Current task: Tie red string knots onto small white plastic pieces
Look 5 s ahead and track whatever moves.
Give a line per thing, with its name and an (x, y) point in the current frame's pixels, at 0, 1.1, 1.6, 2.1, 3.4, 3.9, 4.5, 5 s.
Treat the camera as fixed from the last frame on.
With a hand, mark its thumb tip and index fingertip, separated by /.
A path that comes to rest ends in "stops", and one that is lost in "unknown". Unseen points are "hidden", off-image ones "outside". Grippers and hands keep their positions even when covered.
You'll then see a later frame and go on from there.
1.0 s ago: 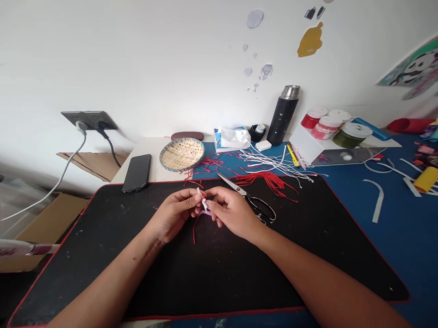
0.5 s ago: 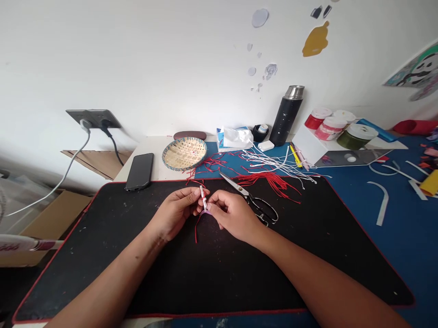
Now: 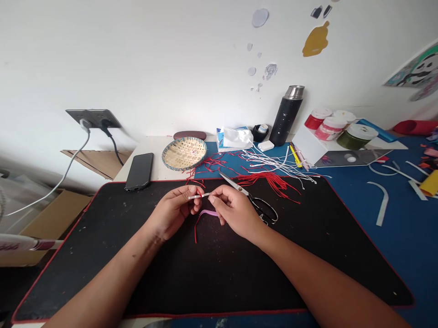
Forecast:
small white piece with red string: (199, 196) (211, 198) (212, 196) (212, 195) (204, 195) (205, 196) (200, 193) (201, 193)
left hand: (200, 191)/(202, 195) (208, 197)/(209, 193) (210, 199)/(206, 205) (211, 197)/(206, 202) (204, 195)/(205, 189) (208, 197)/(207, 194) (201, 192)/(204, 192) (205, 192)/(205, 195)
right hand: (210, 197)/(210, 202) (211, 192)/(212, 199) (214, 189)/(215, 196) (215, 189)/(217, 195) (210, 193)/(211, 200) (209, 196)/(210, 205) (206, 199)/(207, 207) (205, 200)/(207, 209)

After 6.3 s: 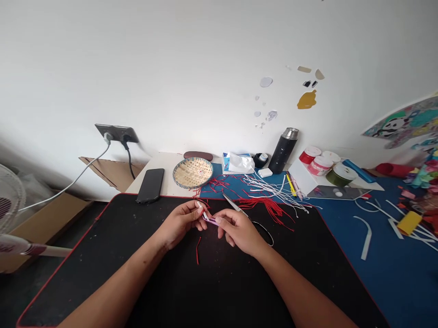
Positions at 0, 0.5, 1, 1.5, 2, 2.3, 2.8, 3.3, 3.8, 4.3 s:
small white piece with red string: (203, 211) (200, 205) (200, 205) (202, 207) (207, 213) (208, 214) stops
pink curved tweezers: (214, 221) (229, 209) (225, 217) (228, 217) (228, 224) (229, 224) (229, 227) (228, 229) stops
left hand: (206, 208)/(206, 212) (203, 204)/(205, 206) (202, 205)/(204, 204) (205, 207)/(208, 206) (209, 213)/(211, 210) (210, 215)/(212, 211) (211, 215)/(215, 211) (212, 219)/(216, 214) stops
right hand: (214, 216)/(212, 221) (221, 209)/(220, 213) (217, 224)/(217, 223) (216, 220)/(215, 218) (214, 224)/(214, 221) (215, 225)/(214, 223) (215, 226)/(213, 225) stops

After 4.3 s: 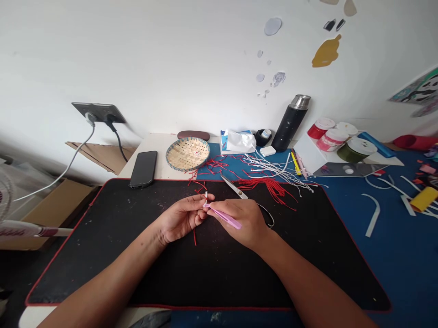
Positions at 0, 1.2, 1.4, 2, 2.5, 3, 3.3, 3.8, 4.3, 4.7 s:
pink curved tweezers: (224, 216) (221, 201) (221, 202) (219, 202) (214, 198) (208, 206) (207, 208) (213, 231) (216, 238) (214, 242)
left hand: (207, 203)/(213, 197) (209, 210)/(212, 203) (211, 213)/(212, 204) (212, 217)/(212, 210) (205, 207)/(204, 199) (204, 204)/(206, 197) (204, 201)/(207, 196) (204, 200)/(207, 198) (207, 209)/(209, 202) (208, 210)/(208, 206)
right hand: (208, 213)/(208, 211) (211, 205)/(222, 214) (211, 206)/(222, 214) (208, 207)/(219, 215) (213, 199)/(216, 203) (209, 209)/(205, 209) (209, 210)/(206, 214) (204, 215)/(207, 224) (205, 219)/(210, 225) (204, 215)/(212, 225)

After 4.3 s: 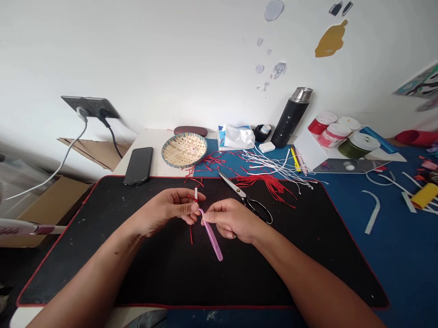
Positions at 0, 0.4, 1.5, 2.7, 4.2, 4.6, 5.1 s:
pink curved tweezers: (212, 237) (210, 241) (213, 207) (216, 197) (208, 227) (210, 233) (213, 236)
left hand: (203, 207)/(206, 200) (204, 209)/(205, 204) (202, 198)/(204, 197) (209, 211)/(205, 209) (200, 199)/(202, 199) (201, 201)/(202, 205) (202, 208)/(203, 210)
right hand: (201, 217)/(206, 223) (200, 214)/(209, 224) (207, 206)/(198, 206) (207, 198)/(212, 214) (200, 210)/(198, 222) (201, 213)/(202, 224) (201, 214)/(201, 225)

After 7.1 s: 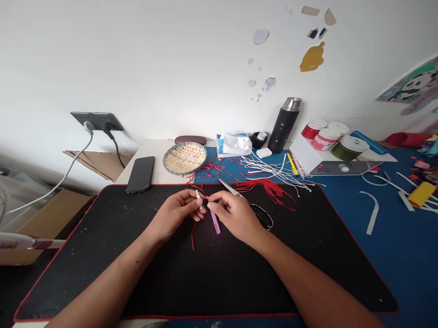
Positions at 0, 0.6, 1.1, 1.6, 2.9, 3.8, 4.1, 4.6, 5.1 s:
small white piece with red string: (200, 199) (208, 206) (203, 202) (200, 200) (204, 202) (205, 203) (202, 198) (201, 202) (201, 203)
left hand: (206, 200)/(203, 203) (210, 206)/(208, 210) (207, 201)/(201, 204) (203, 196)/(197, 203) (209, 207)/(204, 208) stops
right hand: (208, 204)/(207, 201) (210, 202)/(211, 209) (213, 196)/(214, 202) (213, 198)/(213, 203) (209, 204)/(209, 210) (205, 206)/(205, 213) (204, 207)/(207, 210) (209, 203)/(209, 208) (210, 202)/(211, 208)

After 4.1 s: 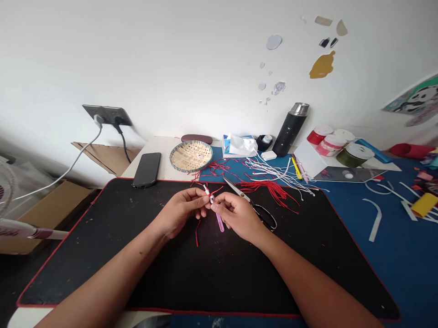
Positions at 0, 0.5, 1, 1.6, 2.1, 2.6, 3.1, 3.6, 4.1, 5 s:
small white piece with red string: (209, 195) (208, 199) (208, 199) (208, 200) (212, 201) (210, 200) (211, 200) (210, 200) stops
left hand: (213, 198)/(208, 202) (218, 203)/(210, 207) (216, 200)/(210, 204) (215, 199)/(209, 207) (217, 203)/(211, 203) (214, 200)/(210, 200) (214, 198)/(210, 199) (212, 198)/(214, 189) (212, 200)/(215, 190) (212, 205)/(215, 193)
right hand: (211, 204)/(213, 207) (215, 200)/(215, 206) (217, 199)/(217, 206) (214, 202)/(213, 205) (218, 197)/(218, 205) (220, 194)/(219, 200) (212, 206)/(212, 203) (213, 205)/(211, 207) stops

